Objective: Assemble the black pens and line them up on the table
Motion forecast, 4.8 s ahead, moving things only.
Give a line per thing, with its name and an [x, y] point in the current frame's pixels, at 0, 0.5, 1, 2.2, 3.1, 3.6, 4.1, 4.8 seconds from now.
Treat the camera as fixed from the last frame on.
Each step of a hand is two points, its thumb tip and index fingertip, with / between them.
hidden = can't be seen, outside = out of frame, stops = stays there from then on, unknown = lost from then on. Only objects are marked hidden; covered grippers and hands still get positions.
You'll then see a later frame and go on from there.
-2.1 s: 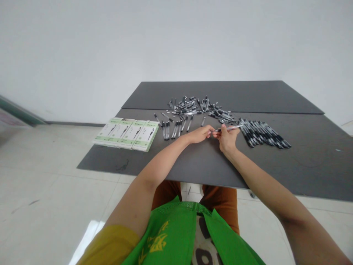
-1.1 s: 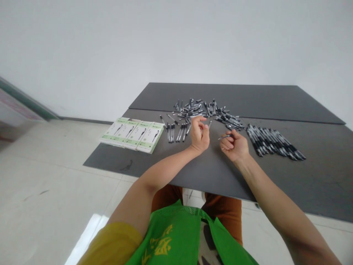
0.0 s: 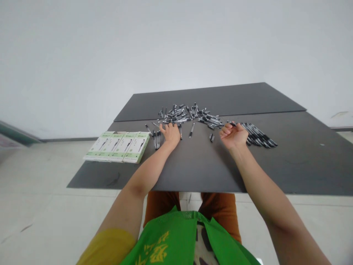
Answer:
black pen with clear barrel: [234, 124] [233, 125] [233, 124] [232, 125] [231, 125] [219, 131] [216, 133] [217, 136]
left hand: [174, 130]/[177, 128] [177, 130]/[181, 128] [162, 124]/[164, 122] [161, 123]/[162, 123] [163, 116]/[164, 116] [204, 132]/[205, 134] [205, 132]/[206, 138] [202, 130]/[201, 140]
right hand: [237, 121]/[234, 124] [234, 121]/[232, 124] [237, 121]/[233, 121] [235, 122]/[232, 124] [233, 121]/[231, 123] [216, 124]/[216, 130] [209, 128]/[211, 136] [202, 136]/[208, 135]

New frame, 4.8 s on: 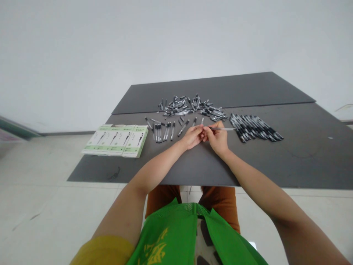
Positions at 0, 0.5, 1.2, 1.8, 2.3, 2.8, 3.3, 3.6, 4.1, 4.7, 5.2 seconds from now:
black pen with clear barrel: [221, 129] [216, 125] [212, 126] [213, 127] [211, 126] [205, 131] [207, 129] [207, 127] [205, 127] stops
left hand: [205, 123]/[204, 133] [208, 132]/[206, 128] [203, 130]/[207, 129] [203, 137]/[201, 123] [208, 140]/[196, 124] [206, 134]/[199, 141] [198, 142]/[199, 139] [201, 142]/[202, 141] [206, 145]/[203, 140] [206, 148]/[204, 139] [208, 146]/[202, 141]
right hand: [204, 129]/[211, 128] [204, 126]/[209, 126] [201, 131]/[205, 131] [200, 132]/[204, 134] [200, 131]/[207, 135] [199, 131]/[208, 134] [198, 134]/[206, 136] [198, 136]/[206, 137] stops

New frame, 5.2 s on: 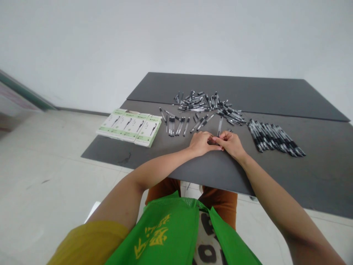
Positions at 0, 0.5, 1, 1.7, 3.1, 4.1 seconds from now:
black pen with clear barrel: [220, 128] [220, 127] [230, 137] [226, 135] [230, 132] [231, 132]
left hand: [221, 148]/[215, 142] [218, 146]/[216, 147] [216, 144]/[211, 137] [210, 129]/[210, 125] [213, 133]/[214, 134] [215, 139]/[213, 127]
right hand: [213, 138]/[221, 140] [212, 140]/[220, 141] [211, 140]/[218, 140] [211, 135]/[215, 138] [224, 128]/[221, 134] [219, 132]/[220, 134]

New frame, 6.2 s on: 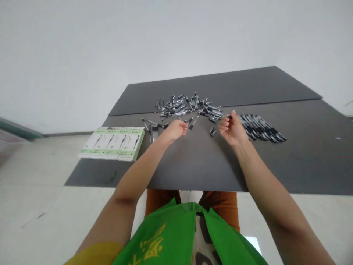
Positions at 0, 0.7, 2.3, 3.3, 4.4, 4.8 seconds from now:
black pen with clear barrel: hidden [227, 119] [221, 122] [216, 127] [219, 130] [218, 133]
left hand: [183, 131]/[186, 127] [196, 126]/[198, 126] unknown

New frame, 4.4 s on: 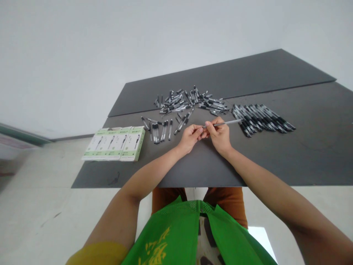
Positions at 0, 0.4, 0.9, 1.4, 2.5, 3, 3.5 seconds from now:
black pen with clear barrel: [222, 124] [221, 127] [216, 125] [214, 124] [215, 124] [223, 125] [221, 124]
left hand: [204, 127]/[203, 131] [200, 127]/[201, 139] [209, 133]/[203, 130] [201, 125]/[199, 123] [202, 114]/[200, 118] [208, 116]/[202, 123] [213, 120]/[209, 117]
right hand: [205, 122]/[210, 127] [202, 127]/[210, 136] [208, 120]/[209, 136] [201, 122]/[204, 134] [210, 116]/[207, 129] [216, 114]/[211, 129] [218, 115]/[217, 129]

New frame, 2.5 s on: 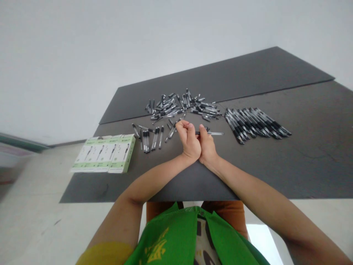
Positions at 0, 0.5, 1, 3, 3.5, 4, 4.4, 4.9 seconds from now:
black pen with clear barrel: [205, 133] [213, 133] [211, 132] [211, 135] [214, 128] [225, 125] [228, 125] [212, 129]
left hand: [190, 123]/[189, 126] [196, 126]/[192, 131] [202, 130]/[199, 125] [206, 134]/[204, 133] [179, 121]/[177, 118] [158, 124]/[159, 123] [166, 126]/[170, 124] [181, 130]/[184, 132]
right hand: [200, 124]/[197, 138] [206, 122]/[201, 138] [209, 122]/[207, 139] [206, 126]/[210, 141] [218, 118]/[214, 135] [224, 121]/[220, 126] [227, 120]/[231, 129] [221, 115]/[212, 130]

